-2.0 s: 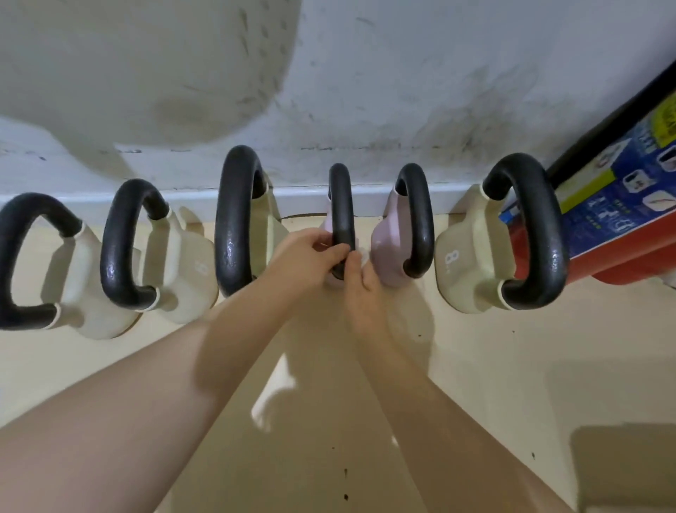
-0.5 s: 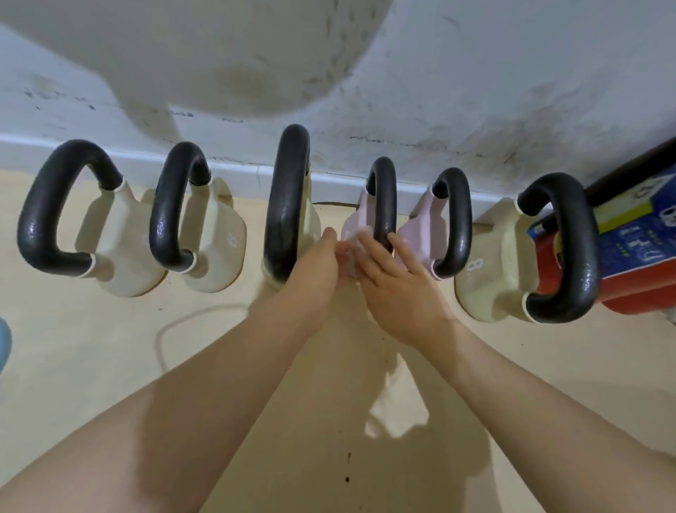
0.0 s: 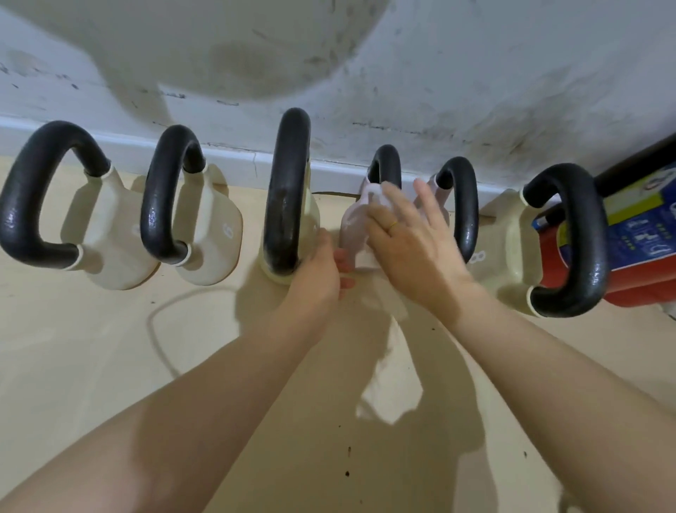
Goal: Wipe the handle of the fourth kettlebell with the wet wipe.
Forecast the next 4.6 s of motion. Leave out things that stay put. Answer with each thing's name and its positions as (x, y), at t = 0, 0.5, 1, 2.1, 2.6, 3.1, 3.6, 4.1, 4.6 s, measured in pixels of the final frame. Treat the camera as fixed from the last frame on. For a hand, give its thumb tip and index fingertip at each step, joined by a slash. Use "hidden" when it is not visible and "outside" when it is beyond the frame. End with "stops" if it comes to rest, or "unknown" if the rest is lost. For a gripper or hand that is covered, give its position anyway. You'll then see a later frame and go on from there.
white wet wipe: (372, 197) (370, 217) (389, 152) (398, 213) (371, 184) (392, 171) (393, 192) (405, 206) (376, 247)
pink kettlebell with black handle: (370, 212) (370, 212) (372, 223) (386, 251) (362, 237) (379, 214) (379, 204) stops
left hand: (320, 224)/(355, 251) (336, 213)/(379, 239) (334, 199)/(372, 225) (395, 299)/(402, 288) (381, 265)/(386, 277) (392, 217)/(395, 231) (398, 207)/(400, 221) (354, 201)/(379, 215) (338, 209)/(360, 229)
right hand: (393, 241)/(384, 223) (377, 216)/(389, 167) (382, 184)/(368, 161) (407, 197)/(391, 219) (366, 189)/(384, 155) (400, 170)/(381, 193) (392, 192)/(384, 205) (390, 221)/(371, 213) (378, 246)/(378, 218)

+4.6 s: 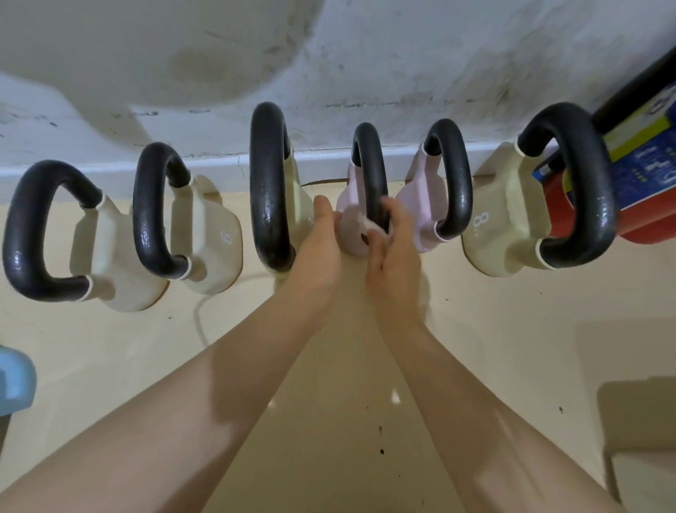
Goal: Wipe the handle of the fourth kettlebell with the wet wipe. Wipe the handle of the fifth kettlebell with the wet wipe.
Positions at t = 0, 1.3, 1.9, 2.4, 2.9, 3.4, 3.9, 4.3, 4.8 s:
white wet wipe: (370, 227) (357, 196) (410, 261) (415, 273) (535, 193) (450, 178) (437, 187) (440, 206) (443, 205)
pink kettlebell with black handle: (433, 190) (433, 190) (433, 190) (433, 190) (433, 190) (439, 192) (438, 183) (442, 181) (448, 178)
left hand: (323, 195)/(352, 212) (309, 192)/(331, 205) (407, 254)/(411, 263) (402, 187)/(389, 240) (425, 191)/(441, 198) (437, 129)/(427, 149) (453, 135)/(432, 161) (452, 137)/(445, 161) (460, 132)/(452, 156)
right hand: (372, 226)/(366, 197) (340, 231)/(331, 230) (387, 265)/(383, 249) (423, 247)/(423, 262) (560, 171)/(538, 197) (458, 151)/(460, 141) (434, 170)/(430, 179) (433, 191)/(437, 194) (432, 194)/(490, 158)

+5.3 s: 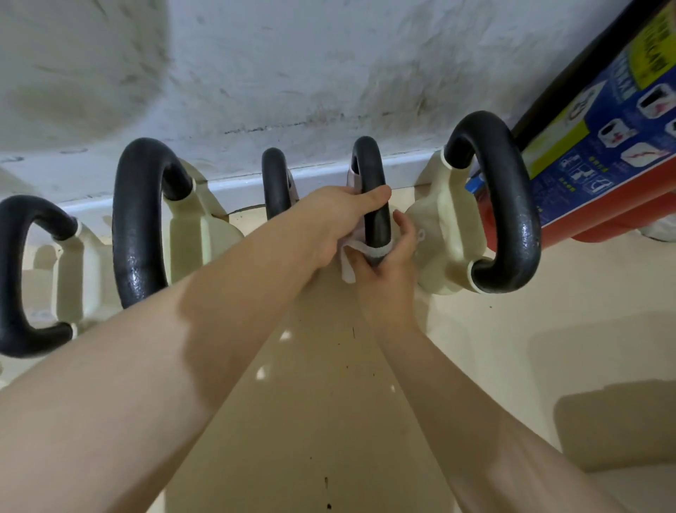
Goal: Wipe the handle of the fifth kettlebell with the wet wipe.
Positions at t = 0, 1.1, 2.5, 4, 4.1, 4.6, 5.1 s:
white wet wipe: (361, 251) (353, 157) (354, 193) (387, 179) (345, 176) (410, 229) (348, 306)
pink kettlebell with black handle: (368, 206) (373, 226) (363, 242) (371, 207) (370, 207) (361, 203) (365, 199)
left hand: (390, 192)/(388, 207) (364, 203)/(375, 206) (391, 272)/(385, 257) (390, 208)/(356, 202) (393, 212)/(361, 208) (366, 211)/(366, 221) (261, 283)/(300, 314)
right hand: (346, 237)/(392, 202) (342, 161)/(345, 165) (338, 186)/(369, 217) (385, 163)/(354, 186) (387, 156)/(352, 182) (391, 230)/(364, 242) (346, 271)/(324, 290)

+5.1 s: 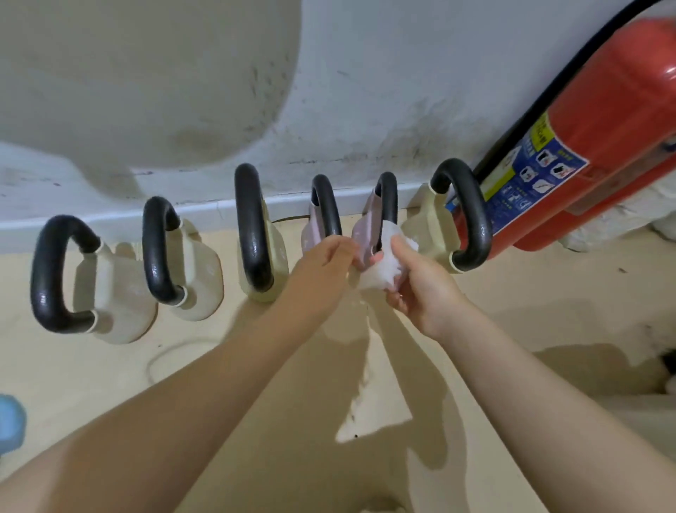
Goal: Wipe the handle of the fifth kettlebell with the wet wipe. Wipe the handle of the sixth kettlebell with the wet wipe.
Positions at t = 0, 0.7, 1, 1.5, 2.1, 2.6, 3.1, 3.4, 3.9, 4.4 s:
white wet wipe: (387, 261) (435, 269) (496, 262) (554, 243) (488, 233) (466, 237) (468, 238) (475, 234) (477, 222) (479, 243)
pink kettlebell with black handle: (377, 217) (377, 217) (377, 217) (377, 217) (377, 217) (384, 222) (381, 217) (385, 202) stops
left hand: (351, 237)/(369, 256) (401, 248)/(414, 264) (446, 228)/(452, 235) (488, 206)/(473, 211) (481, 210)/(478, 207) (395, 197)/(388, 218) (387, 196)/(383, 212) (436, 176)/(426, 162) (476, 182)/(458, 187) (473, 180)/(456, 179)
right hand: (386, 240)/(372, 253) (474, 246)/(440, 246) (508, 261)/(519, 255) (573, 242)/(569, 231) (533, 208)/(477, 201) (461, 227)/(480, 219) (461, 234)/(473, 231) (465, 236)/(471, 225) (462, 223)/(478, 211) (458, 240)/(466, 227)

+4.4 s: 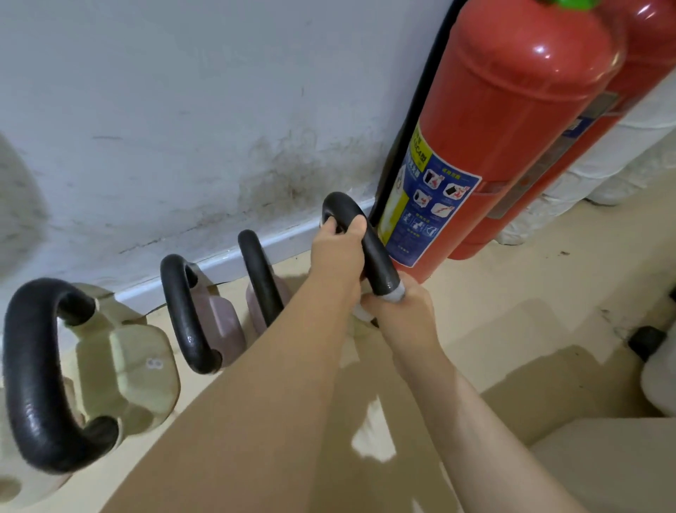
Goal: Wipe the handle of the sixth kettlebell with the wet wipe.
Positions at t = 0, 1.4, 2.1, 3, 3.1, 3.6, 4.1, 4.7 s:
white wet wipe: (389, 295) (373, 270) (364, 249) (347, 300) (340, 303) (324, 266) (309, 230) (320, 209)
cream kettlebell with black handle: (361, 259) (361, 259) (358, 266) (345, 287) (336, 300) (328, 316) (347, 285) (350, 276)
left hand: (362, 217)/(348, 215) (325, 257)/(343, 263) (330, 231)/(366, 240) (346, 239)/(349, 245) (336, 260)/(341, 258) (326, 294)/(331, 282) (337, 229)/(352, 228) (305, 234)/(334, 234)
right hand: (362, 298)/(369, 278) (357, 262)/(373, 236) (355, 241)/(363, 204) (335, 239)/(320, 205) (307, 230)/(281, 211) (282, 231)/(258, 246) (306, 220)/(284, 233) (309, 239)/(282, 222)

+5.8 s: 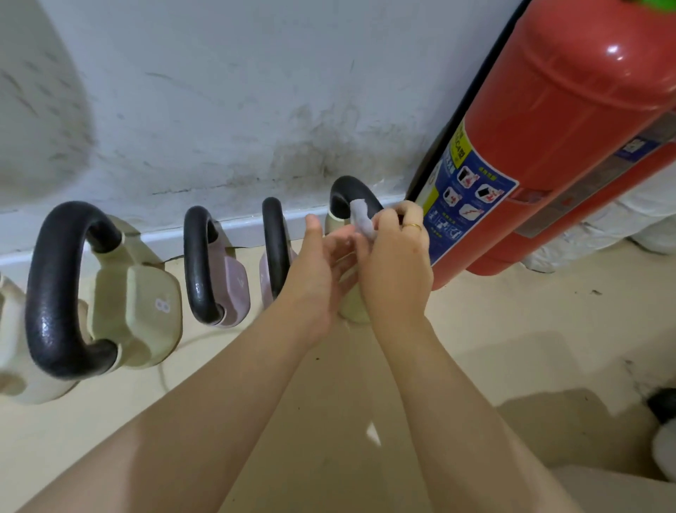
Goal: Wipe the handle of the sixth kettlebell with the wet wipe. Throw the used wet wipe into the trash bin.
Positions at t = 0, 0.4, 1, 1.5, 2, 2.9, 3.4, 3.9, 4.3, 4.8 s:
white wet wipe: (361, 219) (356, 202) (351, 207) (335, 206) (343, 227) (389, 302) (335, 380) (389, 467) hidden hidden
left hand: (314, 212)/(371, 224) (305, 204)/(348, 219) (299, 201)/(347, 224) (291, 201)/(339, 220) (301, 218)/(350, 237) (360, 249)/(378, 262) (351, 289)/(368, 311) (393, 447)/(402, 417) unknown
right hand: (362, 231)/(380, 222) (380, 194)/(376, 162) (344, 205)/(380, 186) (355, 200)/(358, 198) (338, 224)/(365, 213) (365, 300)/(376, 276) (345, 385)/(330, 374) (382, 497)/(372, 451) unknown

